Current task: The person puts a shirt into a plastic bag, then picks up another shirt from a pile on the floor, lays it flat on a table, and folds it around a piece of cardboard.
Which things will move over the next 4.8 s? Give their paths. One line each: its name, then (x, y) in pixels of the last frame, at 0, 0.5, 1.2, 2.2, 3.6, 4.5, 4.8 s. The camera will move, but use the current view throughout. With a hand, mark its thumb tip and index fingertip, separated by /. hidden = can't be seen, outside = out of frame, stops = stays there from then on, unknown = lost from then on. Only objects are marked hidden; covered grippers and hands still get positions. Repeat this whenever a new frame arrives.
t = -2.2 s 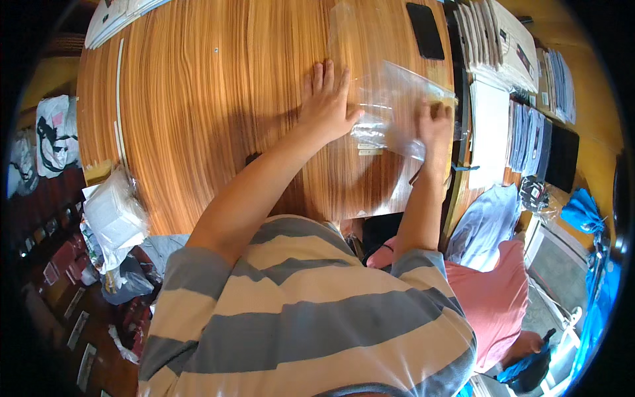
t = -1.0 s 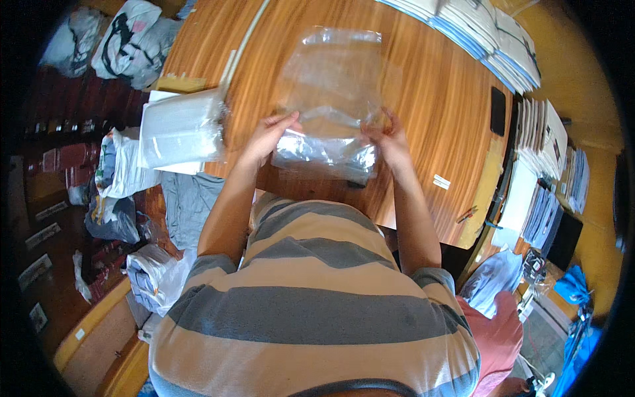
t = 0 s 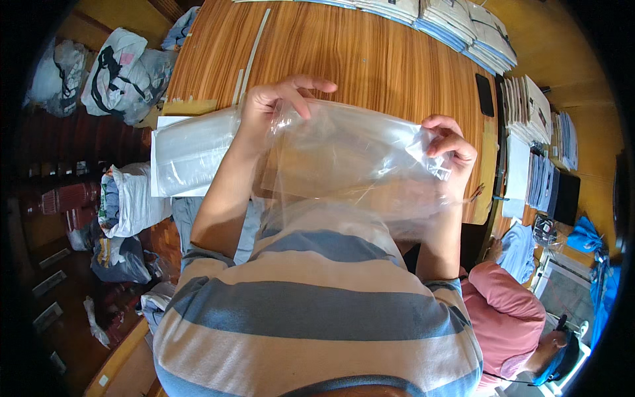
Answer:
clear plastic bag: (357, 159) (372, 146) (377, 155) (319, 149) (265, 154) hidden hidden
small black case: (378, 174) (378, 174) (378, 174) (378, 174) (378, 174) (378, 174) (359, 170)
left hand: (308, 116)/(310, 107) (332, 139)/(328, 123) (326, 153)/(326, 144) (293, 150)/(285, 139) (244, 158)/(239, 161) (239, 161)/(235, 156) (268, 185)/(256, 153)
right hand: (427, 150)/(429, 153) (461, 128)/(425, 103) (411, 168)/(413, 160) (355, 138)/(355, 127) (242, 146)/(232, 132) (304, 110)/(311, 105) (352, 164)/(372, 156)

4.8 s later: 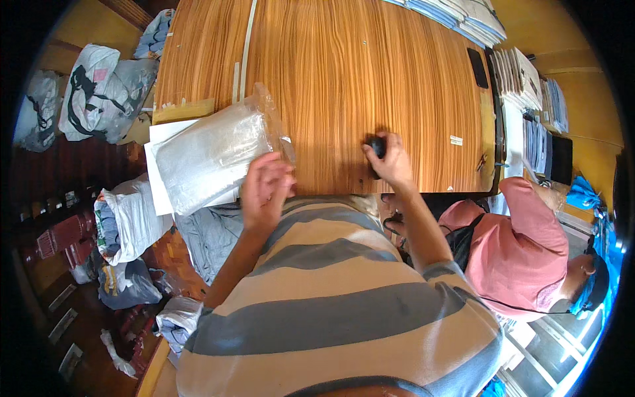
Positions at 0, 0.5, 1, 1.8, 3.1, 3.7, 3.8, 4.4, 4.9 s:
stack of clear plastic bags: (216, 154) (215, 154) (211, 157) (222, 157) (317, 349) (352, 352) (349, 357) stops
small black case: (376, 154) (247, 237) hidden hidden hidden hidden hidden hidden hidden
left hand: (292, 183)/(270, 150) (262, 245)/(243, 228) (273, 243)/(268, 228) (246, 226)/(234, 209) (325, 359)/(324, 349) (330, 353)/(342, 363) (317, 350)/(321, 362) (324, 316)/(318, 319) (336, 314)/(335, 315)
right hand: (365, 148)/(382, 137) (292, 136)/(298, 123) (263, 125)/(261, 129) (269, 142)/(264, 140) (301, 209)/(302, 206) (315, 297)/(308, 288) (322, 297)/(315, 287) (326, 270)/(325, 260) (284, 309)/(278, 303)

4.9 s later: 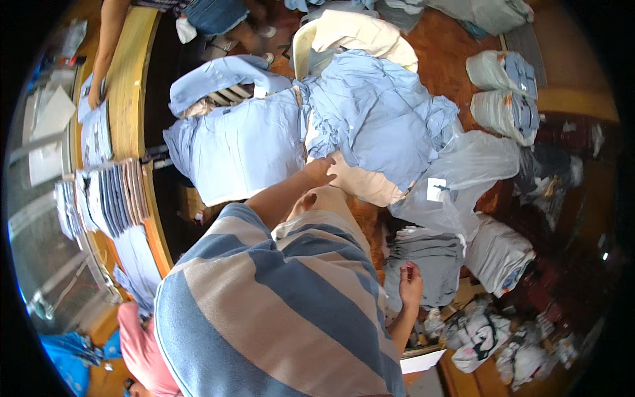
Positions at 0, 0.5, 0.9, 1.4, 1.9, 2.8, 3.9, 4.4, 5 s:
stack of clear plastic bags: (312, 67) (312, 67) (312, 67) (312, 67) (304, 58) (300, 45) (329, 158) (291, 148) (289, 142)
left hand: (335, 177)/(334, 163) (289, 156)/(281, 147) (288, 114)/(278, 102) (292, 118)/(282, 107) (291, 119)/(281, 112) (291, 115)/(280, 108) (317, 175)/(312, 152) (269, 139)/(263, 140) (290, 113)/(281, 110)
right hand: (404, 267)/(406, 265) (384, 218)/(388, 212) (340, 68)/(340, 65) (327, 36)/(343, 31) (324, 68)/(345, 65) (332, 47)/(326, 36) (333, 182)/(344, 137) (411, 181)/(422, 162) unknown

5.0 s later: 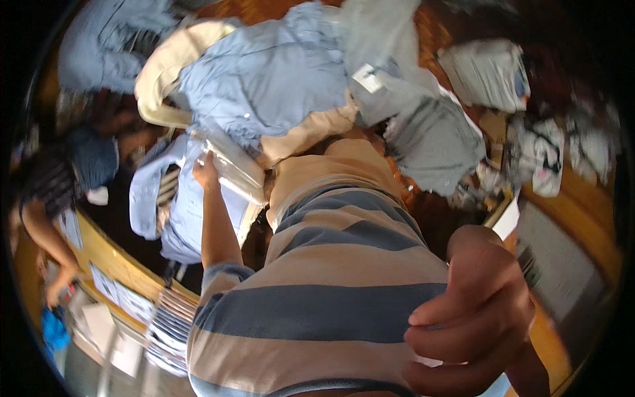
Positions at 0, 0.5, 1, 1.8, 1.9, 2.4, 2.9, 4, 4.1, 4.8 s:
stack of clear plastic bags: (233, 167) (308, 165) (371, 194) (393, 201) stops
light blue shirt with tags: (263, 79) (263, 79) (263, 79) (263, 79) (263, 79) (276, 68) (302, 124) (263, 97) (263, 95) (301, 97)
left hand: (211, 151)/(205, 155) (332, 195)/(343, 180) (384, 221)/(400, 195) (301, 212)/(288, 196) (274, 212)/(261, 195) (252, 209)/(245, 197) (337, 249)/(369, 203) (293, 127)/(283, 125) (294, 126)/(285, 124) (196, 81)/(198, 61)

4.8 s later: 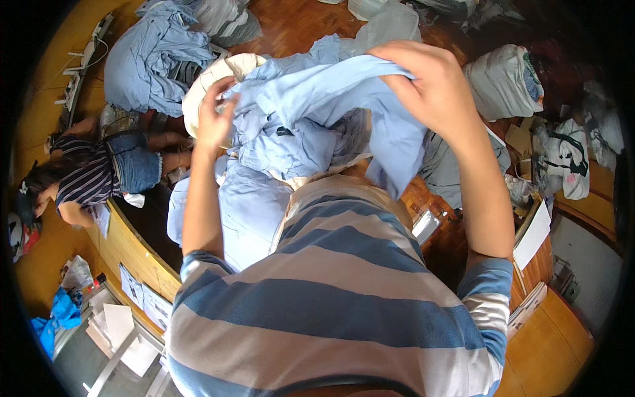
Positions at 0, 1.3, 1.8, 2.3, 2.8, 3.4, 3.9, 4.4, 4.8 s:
light blue shirt with tags: (317, 104) outside hidden (505, 154) (522, 310) (466, 387) (477, 341) (471, 316) (459, 313)
left hand: (234, 98)/(235, 82) (110, 42)/(128, 35) outside outside (597, 163)/(597, 163) (549, 367)/(546, 372) (519, 304)/(524, 304) (476, 289)/(493, 293) (467, 276)/(487, 283)

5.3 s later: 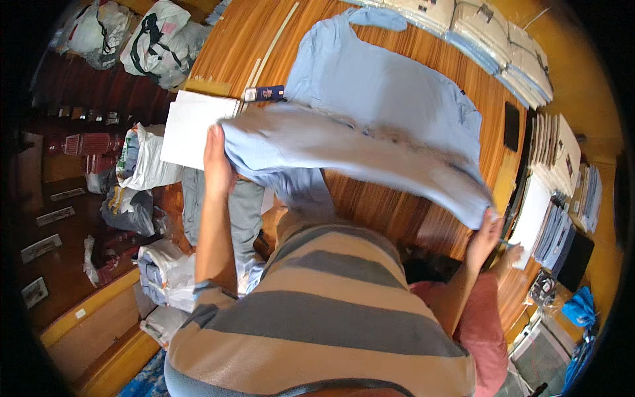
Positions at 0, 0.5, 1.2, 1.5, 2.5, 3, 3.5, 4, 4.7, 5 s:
light blue shirt with tags: (372, 124) (352, 143) (346, 128) (345, 140) (362, 142) (386, 141) (378, 135) (367, 139) (371, 131) (372, 134)
left hand: (214, 127)/(236, 124) (189, 8)/outside (226, 153)/(219, 134) (253, 178)/(249, 161) (267, 72)/(273, 56) (353, 70)/(359, 50) (298, 131)/(297, 102) (300, 128)/(295, 111) (324, 97)/(338, 95) (334, 122)/(346, 113)
right hand: (490, 211)/(488, 209) (562, 146)/(560, 141) (477, 227)/(488, 220) (438, 244)/(451, 240) (476, 131)/(478, 133) (455, 109)/(472, 99) (447, 195)/(462, 182) (337, 127)/(344, 124) stops

